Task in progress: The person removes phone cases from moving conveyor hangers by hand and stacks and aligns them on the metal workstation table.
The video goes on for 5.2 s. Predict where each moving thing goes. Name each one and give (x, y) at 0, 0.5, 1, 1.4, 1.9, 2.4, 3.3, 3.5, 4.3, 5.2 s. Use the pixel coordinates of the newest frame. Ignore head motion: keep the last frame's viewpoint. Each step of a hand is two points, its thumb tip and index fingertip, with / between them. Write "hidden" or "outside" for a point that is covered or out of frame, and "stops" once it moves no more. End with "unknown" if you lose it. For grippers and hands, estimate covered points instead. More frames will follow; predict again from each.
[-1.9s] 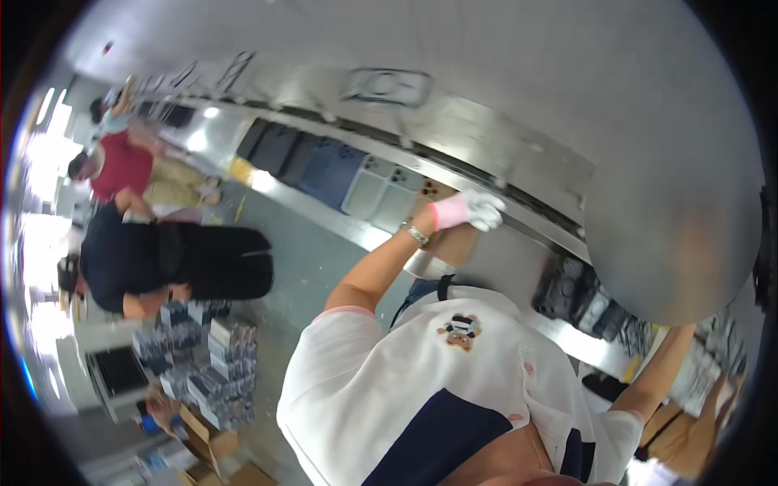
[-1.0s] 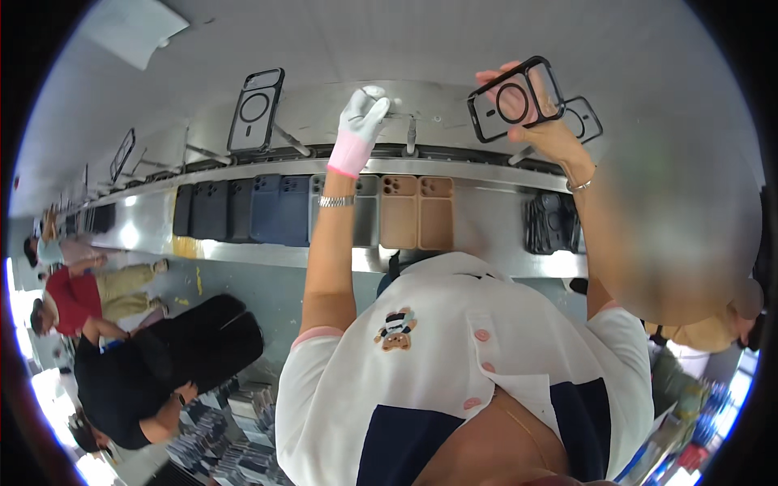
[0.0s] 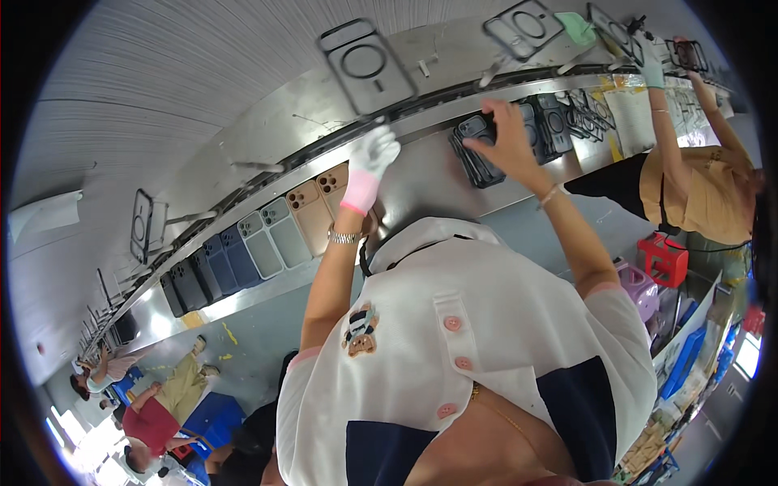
stack of black-rimmed phone cases: (481, 149) (553, 213) (567, 202) (507, 85) (504, 83) (539, 99) (487, 74) (506, 95) (577, 118) (524, 109)
left hand: (397, 149)/(389, 127) (432, 175)/(431, 159) (364, 87)/(332, 85) (380, 105)/(381, 96) (432, 114)/(426, 109) (499, 153)/(495, 143) (367, 107)/(368, 95) (386, 119)/(383, 112) (465, 195)/(471, 180) (364, 103)/(360, 97)
right hand: (468, 145)/(483, 99) (550, 228)/(576, 198) (539, 253)/(541, 181) (486, 128)/(478, 75) (499, 130)/(500, 72) (553, 132)/(549, 81) (468, 112)/(467, 62) (491, 139)/(479, 76) (575, 150)/(592, 104) (496, 142)/(507, 85)

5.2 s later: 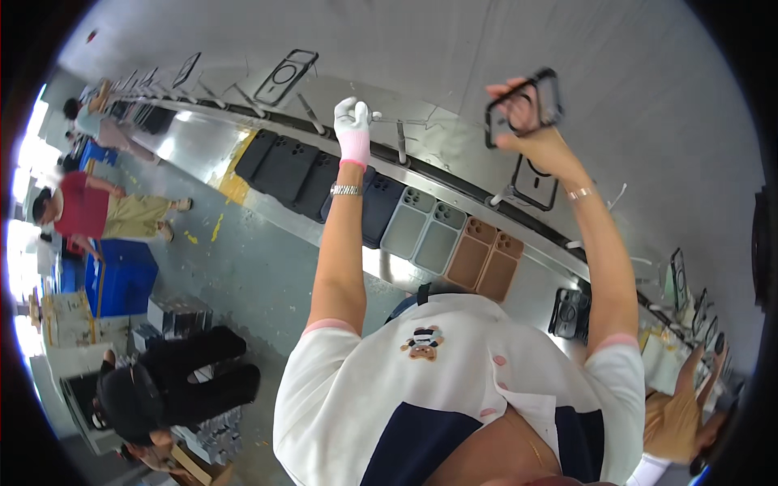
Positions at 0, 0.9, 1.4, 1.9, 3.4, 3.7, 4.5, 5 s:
stack of black-rimmed phone cases: (523, 108) (447, 104) (472, 36) hidden hidden hidden hidden hidden
stack of black-rimmed phone cases: (566, 312) (566, 312) (469, 154) (454, 162) (444, 30) (470, 36) (358, 157) (212, 106)
left hand: (362, 104)/(358, 97) (451, 118)/(438, 101) (349, 185)/(338, 167) (322, 204)/(311, 189) (391, 77)/(381, 71) (471, 58)/(459, 38) (287, 191)/(288, 176) (212, 173)/(201, 161)
right hand: (495, 142)/(505, 84) (465, 142)/(445, 80) (453, 163)/(474, 124) (458, 184)/(464, 144) (458, 71)/(442, 11) (503, 56)/(473, 15) (402, 190)/(342, 111) (264, 115)/(228, 70)

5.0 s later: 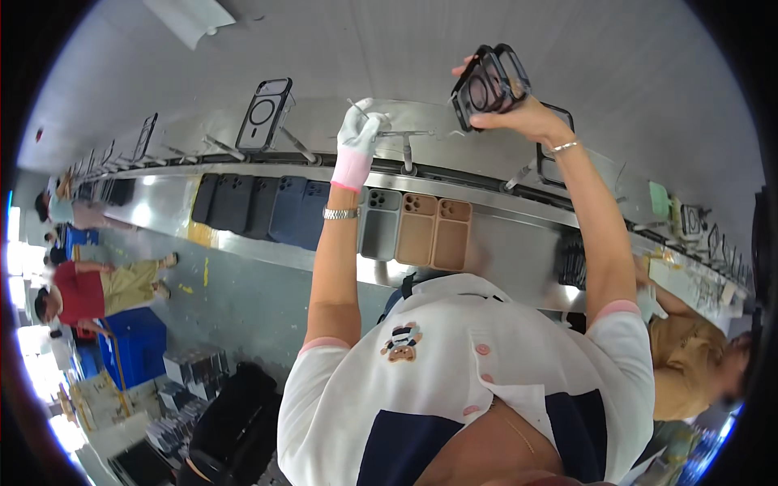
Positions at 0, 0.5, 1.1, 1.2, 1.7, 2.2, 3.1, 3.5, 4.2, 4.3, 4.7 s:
stack of black-rimmed phone cases: (489, 86) (519, 140) (612, 121) (586, 96) (385, 64) (464, 96) (589, 162) (589, 162) hidden hidden hidden
stack of black-rimmed phone cases: (570, 259) (570, 259) (570, 259) (570, 259) (570, 259) (570, 259) (570, 259) (572, 253) (564, 254) (548, 239) (559, 117)
left hand: (375, 117)/(371, 101) (524, 162)/(514, 138) (418, 188)/(419, 175) (350, 173)/(336, 161) (256, 133)/(253, 125) (366, 131)/(364, 126) (549, 194)/(546, 160) (501, 220)/(500, 203) (394, 182)/(360, 166) (373, 158)/(319, 150) (417, 114)/(416, 100)
right hand: (473, 119)/(468, 64) (530, 177)/(523, 117) (596, 142)/(605, 106) (572, 128)/(575, 89) (370, 107)/(362, 45) (449, 143)/(443, 74) (584, 191)/(610, 157) (566, 259)/(597, 246) (548, 277)/(564, 241) (531, 278)/(537, 231) (529, 152)/(533, 100)

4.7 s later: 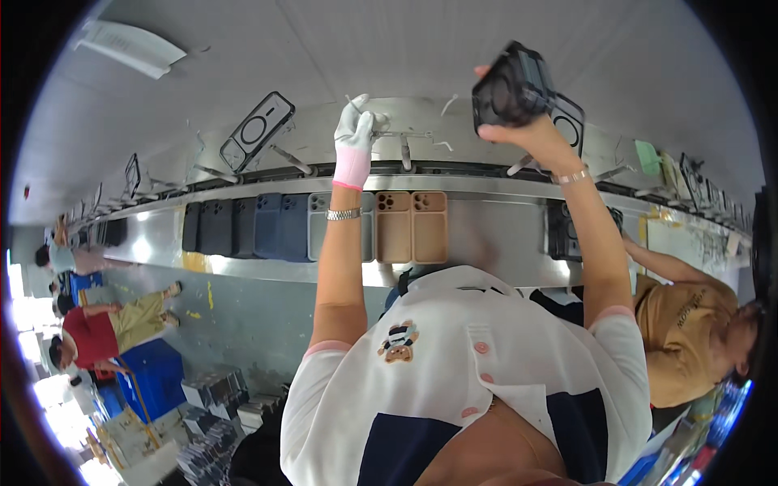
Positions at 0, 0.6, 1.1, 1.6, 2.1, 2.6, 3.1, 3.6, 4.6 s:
stack of black-rimmed phone cases: (513, 89) (553, 128) (630, 120) (505, 102) (452, 96) (479, 130) (599, 117) (557, 79) (489, 110)
left hand: (369, 114)/(367, 99) (538, 147)/(529, 130) (531, 197)/(535, 180) (280, 159)/(243, 182) (336, 131)/(333, 120) (487, 146)/(479, 132) (435, 178)/(435, 165) (292, 119)/(239, 156) (357, 136)/(350, 127)
right hand: (483, 133)/(482, 76) (569, 160)/(569, 106) (631, 151)/(644, 113) (505, 152)/(478, 79) (429, 144)/(412, 91) (499, 169)/(480, 108) (590, 141)/(604, 101) (529, 107)/(522, 65) (463, 159)/(460, 78)

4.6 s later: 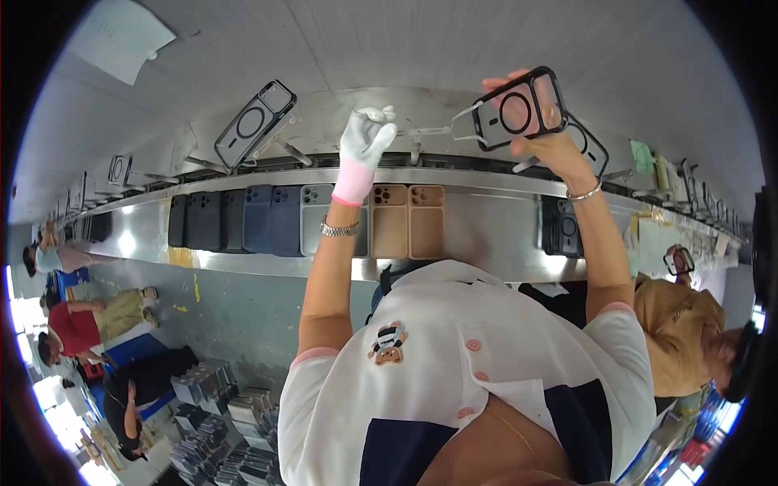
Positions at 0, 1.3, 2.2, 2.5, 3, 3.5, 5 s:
stack of black-rimmed phone cases: (519, 108) (484, 99) hidden hidden hidden hidden hidden
stack of black-rimmed phone cases: (559, 226) (459, 218) (391, 82) (422, 73) (576, 118) (562, 121) (505, 95)
left hand: (390, 124)/(383, 114) (289, 207)/(292, 188) (209, 130)/(216, 122) (260, 96)/(271, 87) (404, 97)/(397, 92) (563, 147)/(557, 119) (342, 118)/(338, 108)
right hand: (512, 155)/(507, 75) (444, 241)/(472, 210) (253, 149)/(262, 74) (326, 124)/(336, 54) (535, 152)/(549, 79) (584, 155)/(585, 89) (440, 150)/(446, 57)

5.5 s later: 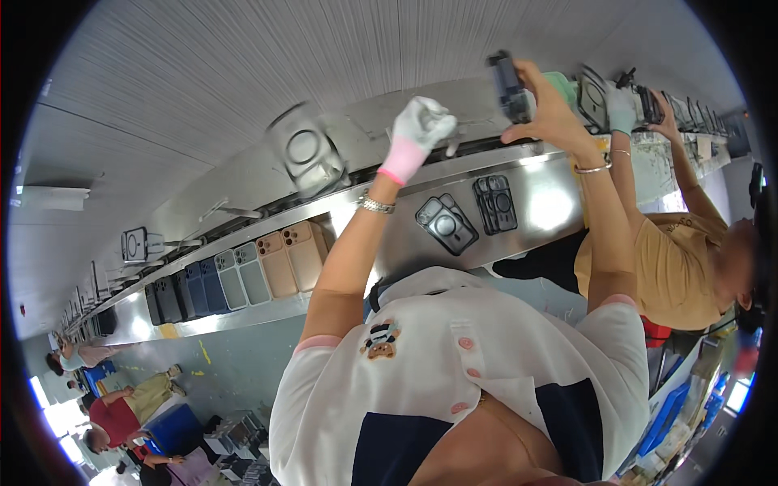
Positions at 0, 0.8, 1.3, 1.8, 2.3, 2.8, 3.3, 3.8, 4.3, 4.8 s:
stack of black-rimmed phone cases: (509, 87) (534, 63) (312, 107) (366, 134) (501, 96) hidden hidden hidden hidden hidden
stack of black-rimmed phone cases: (446, 225) (446, 225) (446, 225) (446, 225) (446, 225) (428, 229) (235, 142) (324, 112) (407, 111) (310, 91)
left hand: (452, 122)/(438, 112) (309, 219)/(293, 211) (227, 180)/(224, 167) (359, 153)/(347, 136) (360, 216)/(356, 195) (241, 247)/(228, 242) (196, 208)/(190, 199) (289, 172)/(278, 165) (404, 158)/(393, 134) (212, 229)/(192, 242)
right hand: (503, 137)/(504, 64) (507, 107)/(502, 45) (273, 180)/(250, 118) (367, 178)/(337, 117) (436, 225)/(460, 184) (428, 248)/(429, 206) (249, 187)/(227, 134) (330, 167)/(316, 99) (435, 139)/(410, 84) (321, 136)/(324, 71)

